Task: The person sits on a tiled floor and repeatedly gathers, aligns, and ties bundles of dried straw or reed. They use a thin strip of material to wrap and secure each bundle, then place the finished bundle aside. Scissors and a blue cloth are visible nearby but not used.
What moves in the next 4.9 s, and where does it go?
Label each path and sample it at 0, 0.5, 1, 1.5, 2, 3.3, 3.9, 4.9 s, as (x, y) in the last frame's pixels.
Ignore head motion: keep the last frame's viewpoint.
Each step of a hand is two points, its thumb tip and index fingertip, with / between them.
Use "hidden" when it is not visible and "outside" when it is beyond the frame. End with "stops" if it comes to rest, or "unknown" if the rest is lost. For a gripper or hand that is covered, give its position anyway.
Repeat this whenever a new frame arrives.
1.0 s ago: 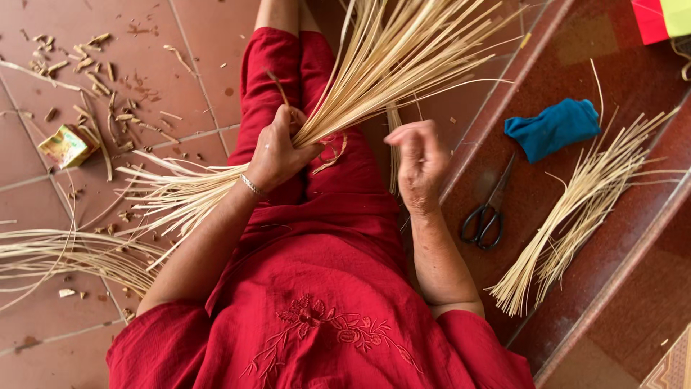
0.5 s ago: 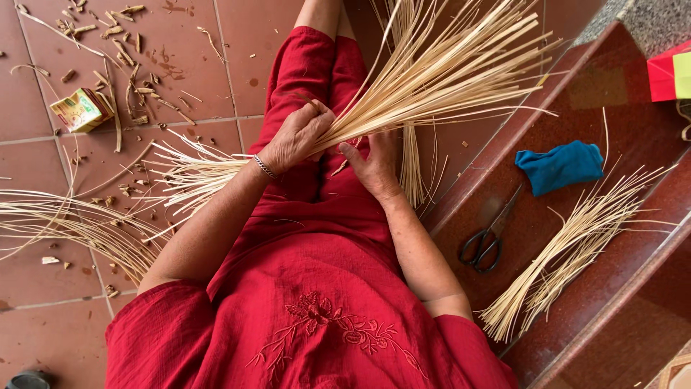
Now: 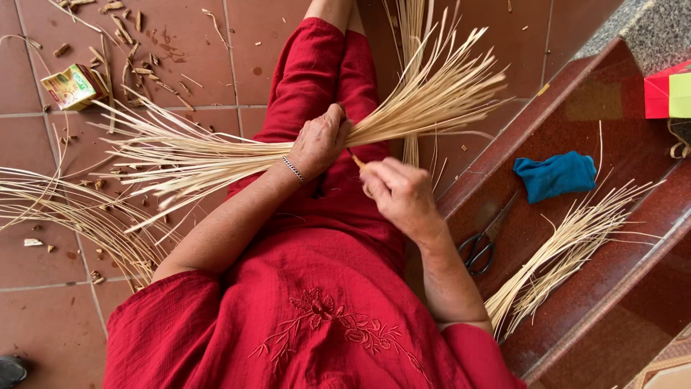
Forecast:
large bundle of pale straw: (341, 138) (352, 155) (350, 153) (340, 125) (341, 122) (343, 124) (358, 130) (348, 124)
thin brown tying strip: (354, 158) (356, 160) (350, 142) (342, 124) (348, 130) (348, 125) (356, 125) (351, 121)
left hand: (350, 121)/(340, 119) (354, 154)/(351, 147) (356, 141)/(348, 140) (345, 92)/(338, 99) (341, 89)/(333, 99) (343, 87)/(338, 92) (352, 113)/(346, 118) (351, 94)/(343, 104)
right hand: (364, 173)/(365, 168) (355, 124)/(372, 121) (390, 58)/(387, 35) (326, 154)/(335, 123) (352, 161)/(353, 162) (346, 154)/(361, 136) (358, 114)/(364, 111) (355, 150)/(355, 132)

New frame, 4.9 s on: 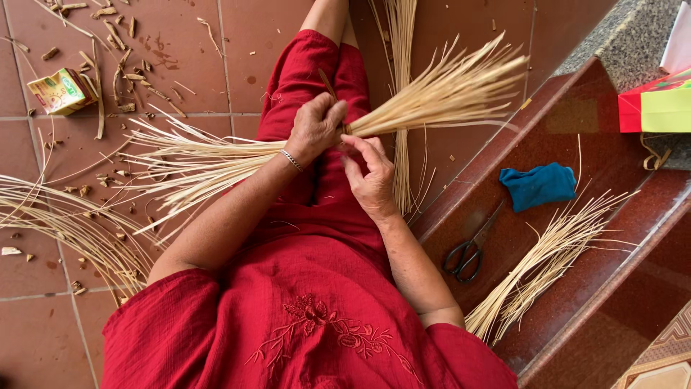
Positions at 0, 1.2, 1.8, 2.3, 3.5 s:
large bundle of pale straw: (340, 133) (354, 124) (351, 133) (344, 141) (324, 162)
thin brown tying strip: (343, 130) (359, 116) (358, 125) (348, 137) (327, 161)
left hand: (343, 104)/(335, 113) (356, 120)/(354, 112) (351, 136)/(348, 129) (342, 143)/(338, 136) (323, 168)/(315, 161)
right hand: (347, 157)/(347, 140) (359, 119)/(362, 112) (360, 127)/(357, 125) (352, 143)/(353, 134) (395, 163)/(388, 142)

